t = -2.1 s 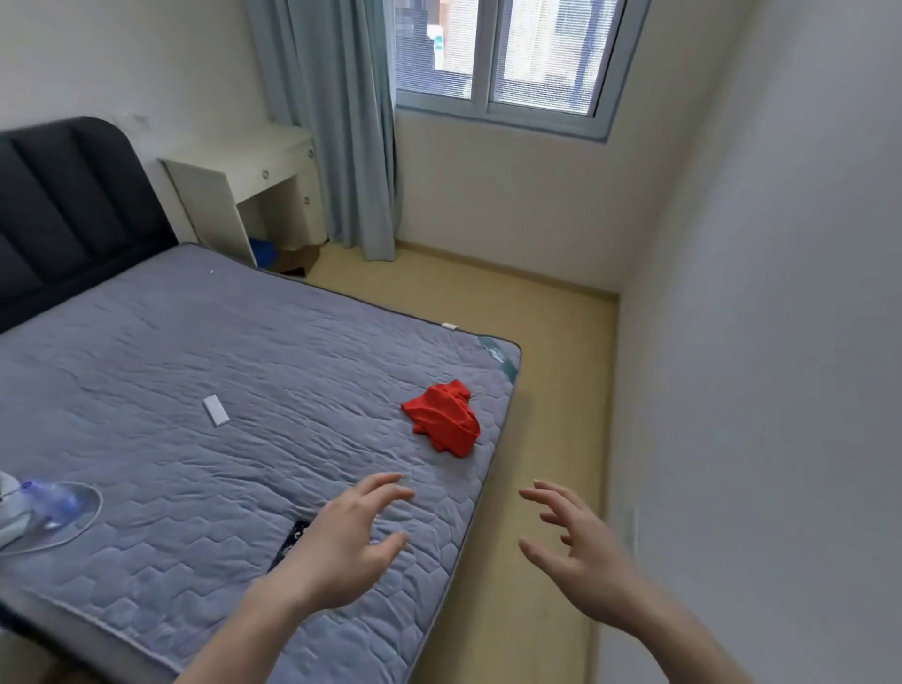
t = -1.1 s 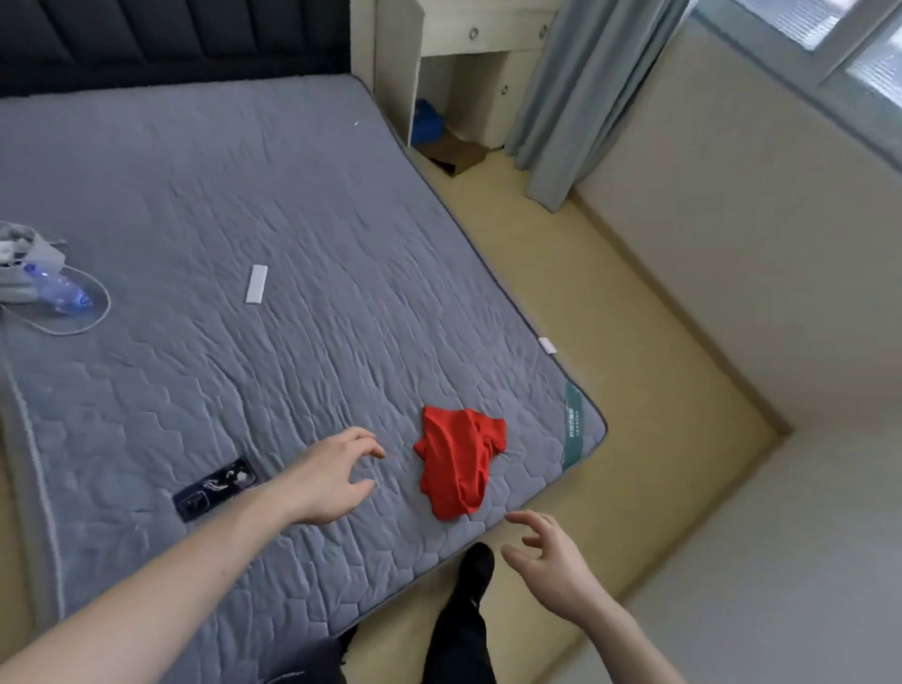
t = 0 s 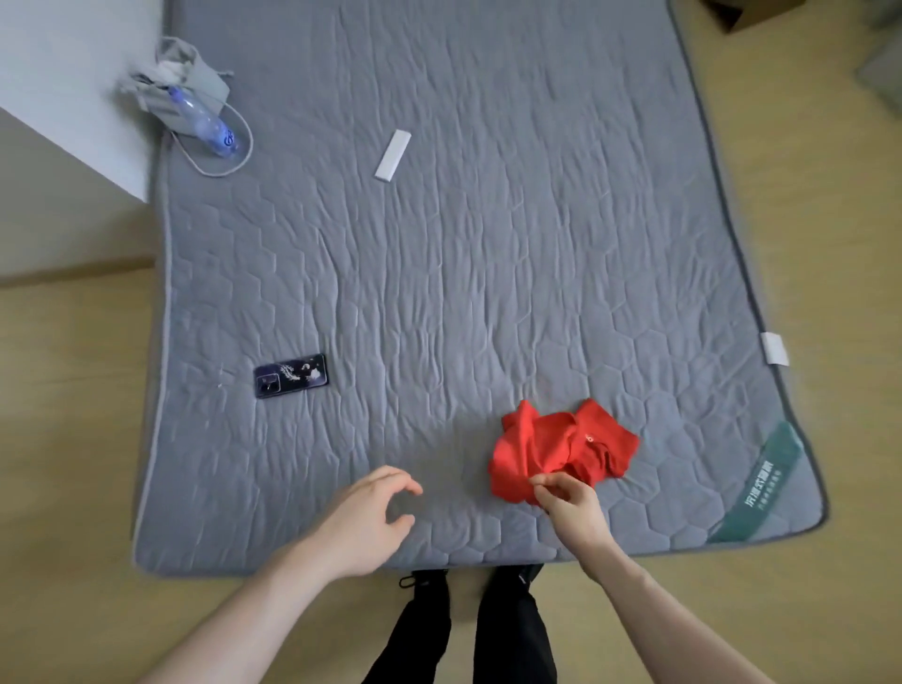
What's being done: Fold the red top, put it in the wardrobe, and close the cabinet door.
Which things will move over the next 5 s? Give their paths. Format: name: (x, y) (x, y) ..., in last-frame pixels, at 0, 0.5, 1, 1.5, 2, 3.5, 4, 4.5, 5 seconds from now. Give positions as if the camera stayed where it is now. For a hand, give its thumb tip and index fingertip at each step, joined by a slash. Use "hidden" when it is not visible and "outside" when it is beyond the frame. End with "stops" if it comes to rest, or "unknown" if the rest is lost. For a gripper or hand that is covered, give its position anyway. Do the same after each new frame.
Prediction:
red short-sleeved top: (558, 448) (504, 520) (337, 566) (145, 513) (286, 599) (455, 432) outside (458, 96) (479, 396)
left hand: (412, 514)/(424, 492) (365, 575)/(397, 506) unknown
right hand: (540, 495)/(531, 489) (585, 572)/(576, 633) (554, 646)/outside unknown

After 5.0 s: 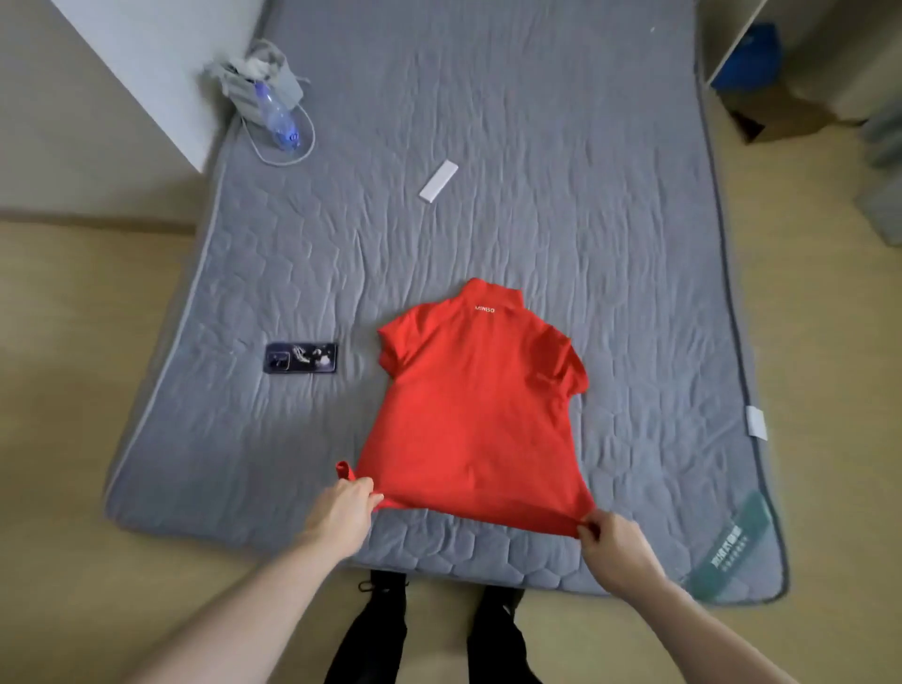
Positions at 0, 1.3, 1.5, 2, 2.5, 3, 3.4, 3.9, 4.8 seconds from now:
red short-sleeved top: (479, 412) (473, 431) (472, 428) (472, 425) (475, 420) (480, 429) (479, 430) (499, 433) (500, 432)
left hand: (378, 491)/(365, 505) (405, 356)/(387, 358) (402, 352)/(393, 357) (387, 345)/(378, 351) (391, 345)/(382, 352) (395, 504)/(371, 506) (430, 531)/(420, 504) (530, 548)/(537, 516) (427, 366)/(415, 377)
right hand: (585, 534)/(582, 544) (507, 449)/(520, 420) (511, 446)/(524, 413) (569, 382)/(571, 390) (554, 406)/(580, 391) (530, 486)/(551, 466) (538, 516)/(552, 496) (561, 529)/(555, 522) (534, 551)/(535, 553)

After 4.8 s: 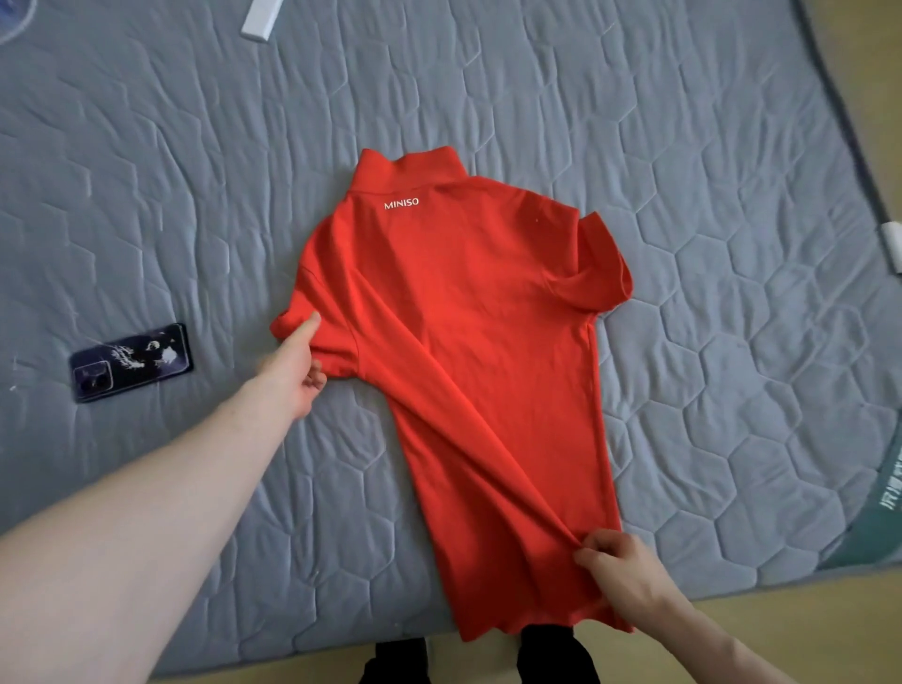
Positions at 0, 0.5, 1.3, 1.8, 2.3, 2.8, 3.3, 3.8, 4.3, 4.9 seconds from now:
red short-sleeved top: (476, 388) (505, 369) (514, 385) (515, 392) (515, 387) (516, 417) (518, 418) (514, 408) (502, 404) (501, 399)
left hand: (322, 313)/(310, 336) (425, 165)/(406, 194) (501, 458)/(480, 429) (507, 517)/(498, 496) (467, 561)/(430, 532) (465, 618)/(457, 634) (455, 630)/(437, 622) (434, 299)/(423, 279) (423, 328)/(424, 311) (466, 611)/(441, 586)
right hand: (582, 565)/(584, 577) (601, 443)/(605, 448) (547, 551)/(561, 524) (626, 621)/(624, 616) (596, 533)/(618, 524) (602, 633)/(610, 627) (630, 619)/(623, 601) (586, 316)/(650, 302) (489, 314)/(507, 274) (578, 593)/(594, 569)

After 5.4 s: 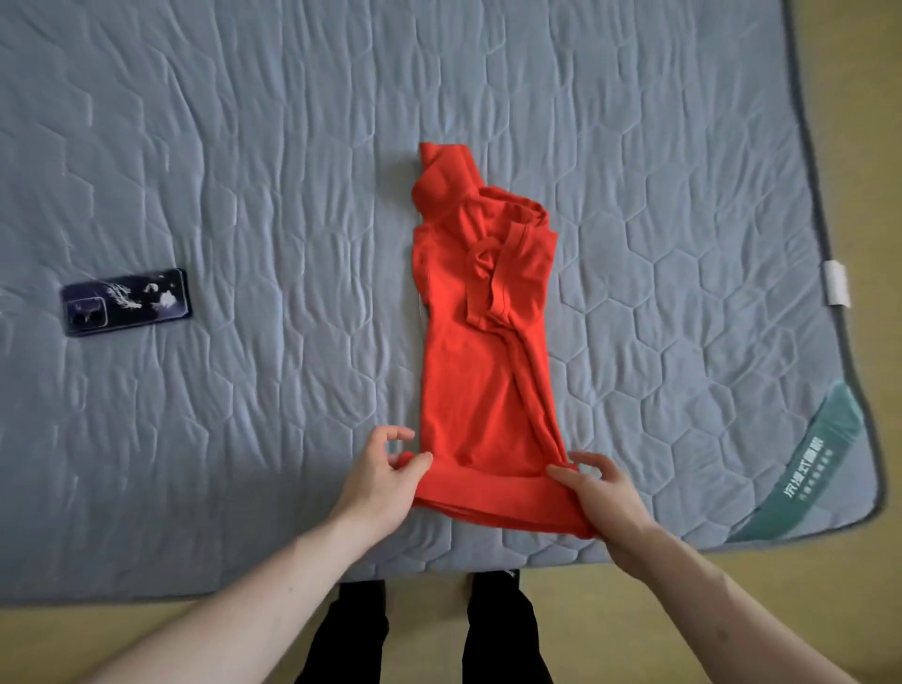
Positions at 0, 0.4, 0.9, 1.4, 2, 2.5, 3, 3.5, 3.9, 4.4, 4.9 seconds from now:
red short-sleeved top: (486, 369) (493, 287) (489, 262) (488, 306) (482, 384) (483, 322) (477, 327) (464, 382) (450, 422) outside hidden
left hand: (428, 451)/(421, 443) (404, 224)/(415, 236) (437, 278)/(404, 281) (441, 370)/(429, 382) (426, 426)/(416, 391) (443, 290)/(428, 290) (453, 298)/(414, 297) (434, 365)/(404, 369) (417, 415)/(388, 392) outside unknown
right hand: (549, 467)/(560, 461) (603, 253)/(569, 265) (533, 297)/(575, 278) (512, 377)/(524, 384) (527, 435)/(535, 401) (529, 307)/(533, 306) (495, 324)/(534, 295) (476, 391)/(524, 340) (477, 426)/(525, 355) outside unknown

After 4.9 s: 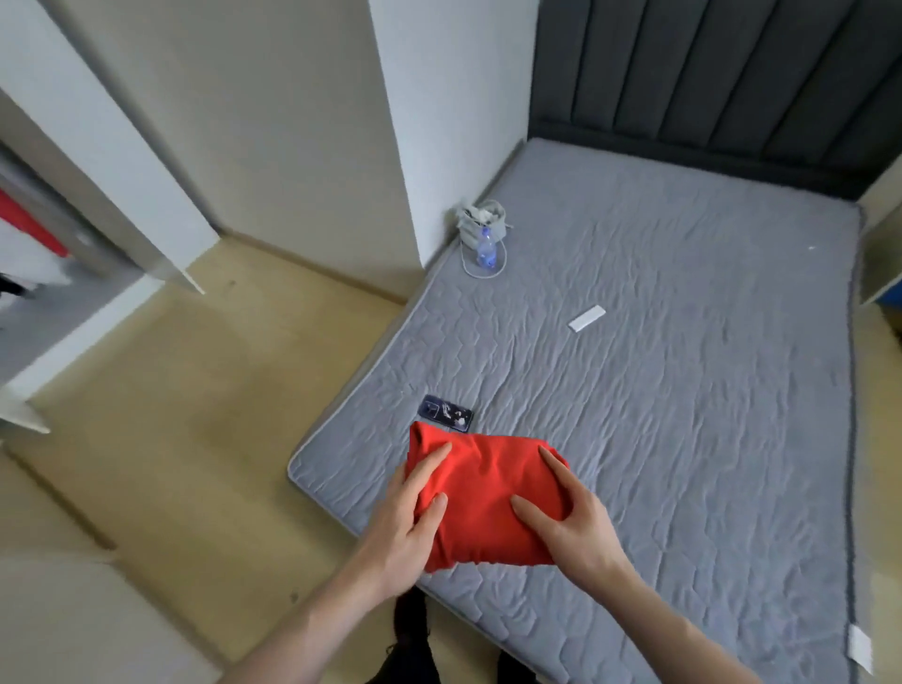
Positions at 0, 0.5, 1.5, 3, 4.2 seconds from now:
red short-sleeved top: (486, 499) (213, 433) outside outside outside
left hand: (442, 492)/(451, 443) (154, 446)/(146, 397) outside outside outside
right hand: (510, 500)/(538, 445) (236, 416)/(272, 344) outside outside outside

